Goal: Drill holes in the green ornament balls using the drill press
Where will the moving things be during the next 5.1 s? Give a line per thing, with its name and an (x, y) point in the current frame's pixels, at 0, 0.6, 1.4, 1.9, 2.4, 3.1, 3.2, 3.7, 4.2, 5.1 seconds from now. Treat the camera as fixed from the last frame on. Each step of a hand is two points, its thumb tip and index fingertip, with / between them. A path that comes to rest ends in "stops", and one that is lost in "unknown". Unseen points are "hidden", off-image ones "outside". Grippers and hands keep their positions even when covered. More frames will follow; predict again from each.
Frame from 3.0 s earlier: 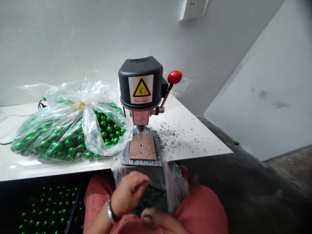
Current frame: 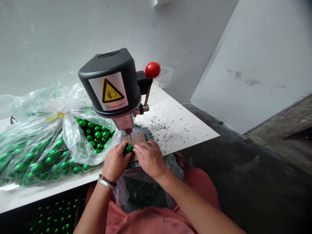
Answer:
drill press lever with red knob: (152, 72) (152, 72) (152, 72) (152, 73) (162, 97) (163, 129) (163, 131) (160, 94) (159, 91) (162, 93)
green ornament ball: (129, 148) (130, 145) (135, 142) (130, 145) (127, 149) (126, 148) (126, 148) (123, 150) (126, 203) (126, 203)
left hand: (130, 153)/(128, 142) (131, 147)/(128, 141) (136, 147)/(133, 141) (136, 147)/(134, 142) (136, 148)/(134, 144) (136, 148)/(134, 145) (136, 148)/(134, 145) (135, 150)/(133, 147) (126, 147)/(127, 142) (129, 149)/(127, 141)
right hand: (135, 150)/(134, 148) (140, 147)/(139, 147) (155, 142)/(152, 143) (173, 24)/(151, 60) (149, 83)/(154, 97) (157, 128)/(153, 121) (157, 128)/(153, 121) (153, 81)/(147, 85) (154, 72)/(148, 83) (153, 76)/(150, 88)

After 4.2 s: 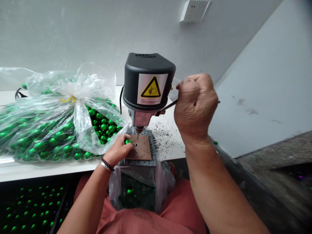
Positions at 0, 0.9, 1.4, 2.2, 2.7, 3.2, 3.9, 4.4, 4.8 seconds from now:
drill press lever with red knob: (185, 98) (186, 99) (186, 99) (186, 94) (179, 74) (180, 77) (179, 135) (175, 142) (186, 92)
green ornament ball: (128, 142) (132, 142) (135, 142) (137, 141) (136, 139) (138, 141) stops
left hand: (132, 143)/(133, 139) (134, 146)/(132, 139) (138, 145)/(138, 138) (139, 144)/(139, 139) (138, 141)/(137, 137) (141, 146)/(140, 138) stops
right hand: (191, 80)/(179, 88) (192, 83)/(181, 92) (193, 84)/(183, 94) (192, 78)/(186, 90) (179, 65)/(187, 78) (182, 67)/(189, 80) (173, 130)/(173, 131) (169, 138)/(170, 137) (186, 73)/(182, 87)

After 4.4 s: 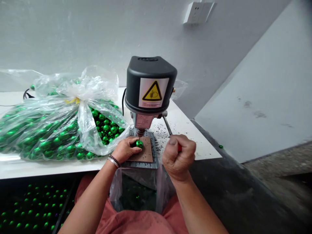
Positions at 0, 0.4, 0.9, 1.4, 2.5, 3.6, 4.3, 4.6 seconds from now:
drill press lever with red knob: (176, 144) (188, 94) (184, 84) (186, 83) (187, 80) (188, 82) (188, 82) (190, 84)
green ornament ball: (139, 144) (138, 144) (130, 201) hidden hidden hidden hidden hidden
left hand: (141, 149)/(142, 139) (140, 148)/(140, 139) (116, 129)/(116, 125) (120, 134)/(119, 129) (138, 146)/(137, 140) (141, 145)/(138, 139) stops
right hand: (170, 141)/(171, 139) (188, 76)/(184, 89) (183, 70)/(182, 82) (181, 69)/(181, 82) (180, 66)/(187, 80) (184, 68)/(187, 81) (183, 67)/(188, 80) (184, 71)/(189, 83)

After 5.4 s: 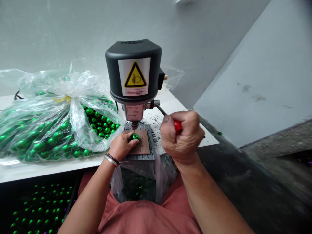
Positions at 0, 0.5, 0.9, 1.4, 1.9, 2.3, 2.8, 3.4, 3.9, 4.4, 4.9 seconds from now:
drill press lever with red knob: (175, 125) (171, 134) (178, 79) (180, 76) (176, 66) (176, 64) (178, 62) (179, 62) (179, 62) (179, 63) (185, 88)
green ornament ball: (136, 138) (135, 137) (134, 147) (139, 193) hidden hidden hidden hidden hidden hidden hidden
green ornament ball: hidden hidden (126, 150) (123, 145) (130, 140) (128, 136) (134, 137) (136, 137) (133, 136) (136, 137) (135, 137)
left hand: (137, 140)/(135, 133) (137, 140)/(134, 133) (135, 152)/(135, 144) (122, 133)/(128, 138) (130, 137)/(131, 136) (133, 136)/(133, 136) (137, 140)/(134, 133) (139, 140)/(137, 133) (135, 137)/(134, 132) (139, 140)/(137, 133) (138, 141)/(136, 132)
right hand: (166, 120)/(169, 124) (163, 132)/(164, 130) (172, 58)/(175, 73) (174, 58)/(176, 75) (168, 53)/(177, 66) (169, 49)/(179, 64) (171, 48)/(179, 65) (170, 48)/(178, 65) (170, 48)/(179, 65) (170, 48)/(179, 65) (178, 77)/(180, 90)

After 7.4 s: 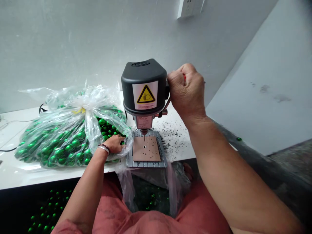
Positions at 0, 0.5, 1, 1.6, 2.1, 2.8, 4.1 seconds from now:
handful of green ornament balls: hidden hidden (120, 135) (138, 150) (141, 146) (142, 144) (145, 144)
left hand: (126, 145)/(126, 142) (126, 132)/(127, 130) (118, 131)/(120, 126) (143, 153)/(141, 144) (144, 149)/(142, 143) (146, 146)/(143, 139) (148, 148)/(146, 139)
right hand: (173, 71)/(178, 83) (172, 70)/(177, 83) (173, 68)/(177, 83) (176, 68)/(181, 82) (177, 68)/(184, 80) stops

